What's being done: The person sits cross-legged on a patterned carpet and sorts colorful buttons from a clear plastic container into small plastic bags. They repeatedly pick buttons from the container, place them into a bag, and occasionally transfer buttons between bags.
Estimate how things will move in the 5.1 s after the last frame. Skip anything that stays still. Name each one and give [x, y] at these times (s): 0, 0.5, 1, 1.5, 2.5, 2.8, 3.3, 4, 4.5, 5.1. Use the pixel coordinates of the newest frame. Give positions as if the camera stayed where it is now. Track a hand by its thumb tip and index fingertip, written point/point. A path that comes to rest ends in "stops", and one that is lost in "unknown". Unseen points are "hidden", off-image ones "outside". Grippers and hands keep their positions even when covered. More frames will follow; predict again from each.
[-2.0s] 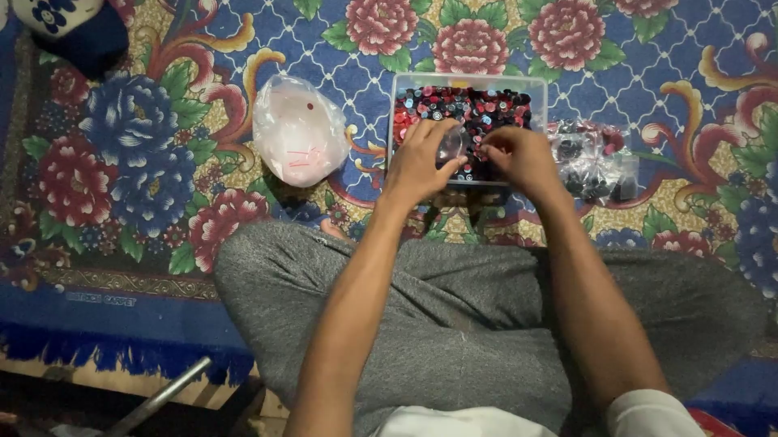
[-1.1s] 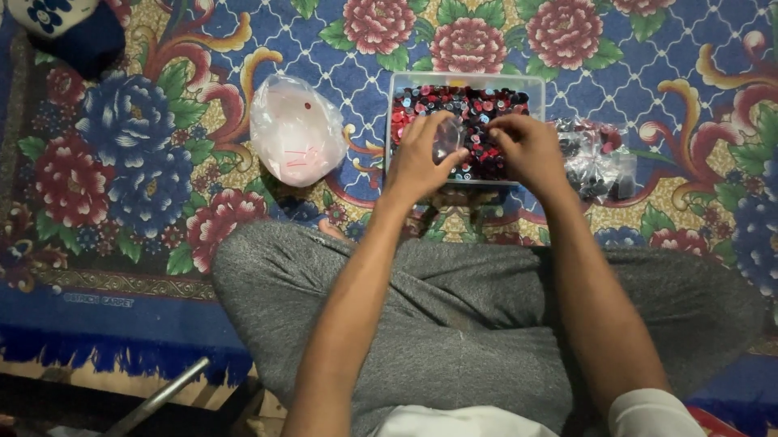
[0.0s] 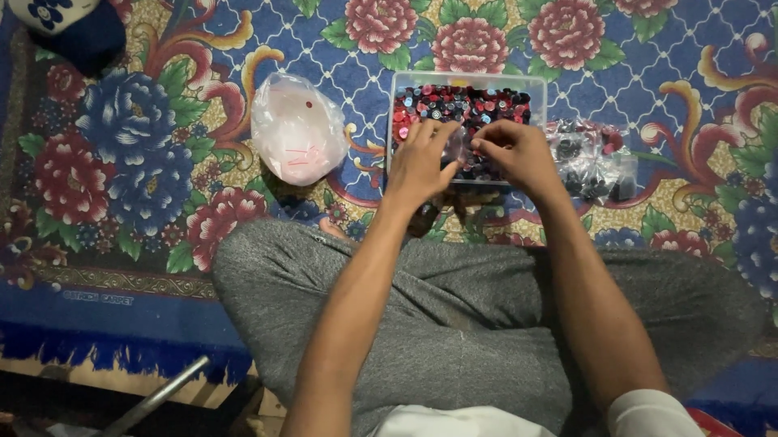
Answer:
small clear plastic bag: [455, 146] [450, 137] [440, 132] [448, 142] [444, 134] [445, 136] [450, 140] [441, 133] [442, 135] [454, 150]
left hand: [456, 166]/[457, 127] [465, 158]/[456, 119] [462, 148]/[443, 111] [457, 160]/[453, 125] [464, 152]/[448, 115] [463, 153]/[449, 115] [457, 158]/[454, 121] [465, 150]/[445, 113] [465, 154]/[447, 113] [455, 168]/[457, 135]
right hand: [471, 148]/[470, 140] [483, 135]/[477, 128] [477, 160]/[468, 147] [480, 143]/[477, 135] [475, 162]/[468, 147] [473, 161]/[469, 149] [474, 139]/[477, 133] [478, 155]/[474, 134] [476, 167]/[470, 158] [471, 153]/[470, 146]

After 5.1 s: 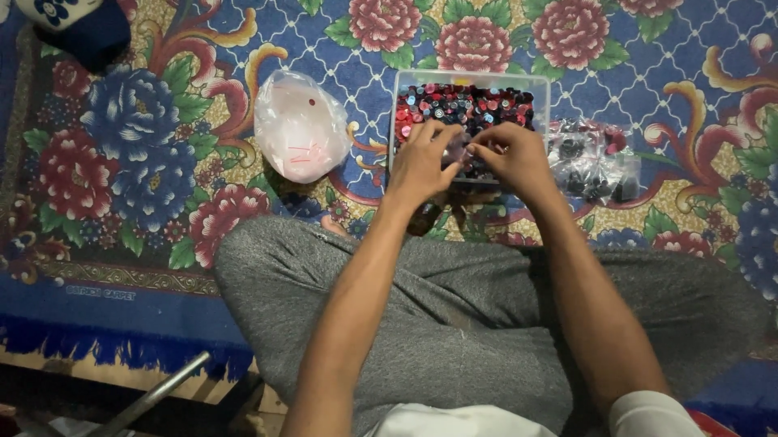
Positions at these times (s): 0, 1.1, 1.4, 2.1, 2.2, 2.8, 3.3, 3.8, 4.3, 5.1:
small clear plastic bag: [457, 149] [598, 101] [607, 130] [626, 144] [627, 145] hidden hidden hidden hidden hidden
small clear plastic bag: hidden hidden hidden hidden hidden [304, 108] [426, 122] [467, 139] [465, 166] [461, 159]
left hand: [458, 167]/[460, 133] [433, 126]/[433, 105] [353, 105]/[348, 110] [327, 139]/[318, 118] [318, 138]/[320, 116] [301, 98]/[315, 92] [398, 103]/[392, 84] [323, 91]/[331, 79] [336, 102]/[333, 87] [457, 157]/[460, 152]
right hand: [473, 152]/[473, 145] [608, 111]/[621, 68] [622, 123]/[627, 123] [626, 150]/[648, 141] [633, 144]/[661, 130] [588, 111]/[600, 102] [453, 149]/[454, 130] [479, 146]/[475, 135] [461, 166]/[468, 141] [459, 158]/[471, 150]

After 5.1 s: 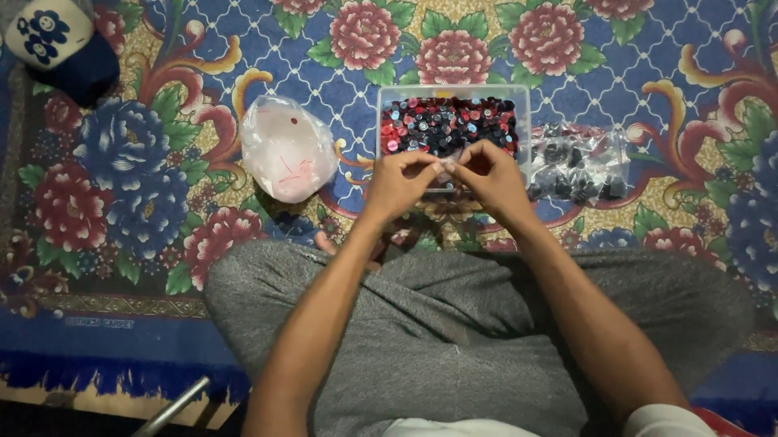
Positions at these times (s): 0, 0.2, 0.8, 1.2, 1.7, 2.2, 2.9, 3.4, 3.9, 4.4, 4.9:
small clear plastic bag: [445, 171] [446, 175] [446, 179] [446, 176] [416, 157] [424, 163] [434, 169] [435, 166] [431, 162] [431, 166] [438, 168]
left hand: [441, 170]/[444, 164] [456, 180]/[458, 157] [450, 202]/[455, 159] [449, 195]/[452, 157] [431, 178]/[424, 135] [435, 184]/[429, 143] [439, 186]/[439, 150] [446, 184]/[441, 148] [441, 181]/[435, 144] [441, 183]/[437, 147] [443, 182]/[442, 147]
right hand: [443, 171]/[455, 162] [453, 171]/[456, 164] [451, 178]/[456, 170] [455, 178]/[454, 157] [492, 157]/[486, 136] [477, 163]/[476, 156] [452, 174]/[453, 165] [470, 152]/[466, 146] [488, 168]/[481, 150] [476, 161]/[480, 160] [456, 168]/[454, 163]

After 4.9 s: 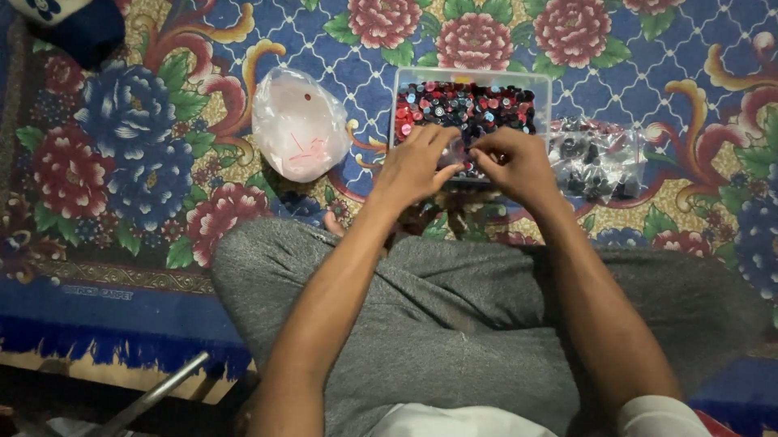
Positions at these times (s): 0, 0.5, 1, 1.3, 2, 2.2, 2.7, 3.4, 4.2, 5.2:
right hand: [473, 156]/[471, 150] [500, 135]/[496, 132] [493, 158]/[492, 148] [492, 162]/[491, 153] [484, 151]/[484, 139] [473, 157]/[473, 145] [509, 141]/[507, 131] [495, 156]/[499, 151] [503, 132]/[498, 126] [476, 156]/[474, 149]

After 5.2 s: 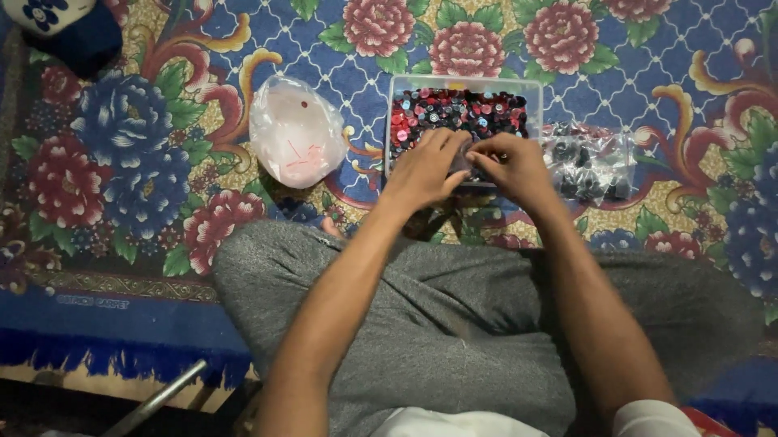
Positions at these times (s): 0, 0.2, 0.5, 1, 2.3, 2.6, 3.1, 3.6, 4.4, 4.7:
right hand: [471, 159]/[469, 152] [483, 144]/[479, 138] [495, 135]/[489, 130] [484, 166]/[482, 155] [483, 170]/[485, 158] [485, 174]/[491, 169] [484, 173]/[484, 167] [488, 172]/[487, 165] [468, 168]/[468, 161] [468, 168]/[464, 161]

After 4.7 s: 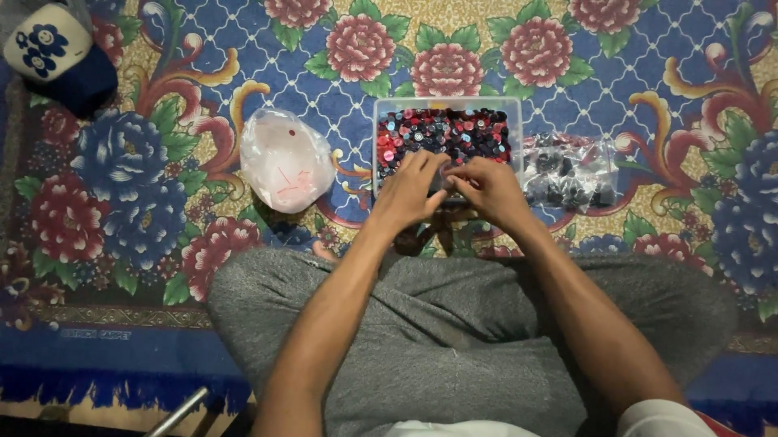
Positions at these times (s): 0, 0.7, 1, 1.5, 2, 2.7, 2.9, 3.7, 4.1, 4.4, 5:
small clear plastic bag: [441, 177] [435, 163] [436, 163] [442, 171] [441, 167] [436, 167] [428, 162] [445, 168] [554, 138] [599, 145] [597, 156]
left hand: [445, 196]/[447, 161] [447, 179]/[439, 146] [446, 181]/[440, 148] [448, 188]/[447, 152] [449, 185]/[446, 148] [446, 183]/[440, 146] [436, 174]/[427, 142] [445, 191]/[447, 144] [426, 153]/[415, 123] [374, 132]/[373, 120] [327, 131]/[325, 128]
right hand: [453, 185]/[448, 178] [468, 187]/[467, 178] [468, 186]/[468, 181] [463, 175]/[464, 170] [464, 164]/[461, 162] [465, 185]/[468, 179] [463, 178]/[467, 175] [447, 183]/[448, 173] [557, 130]/[562, 105] [614, 121]/[608, 125] [610, 157]/[637, 139]

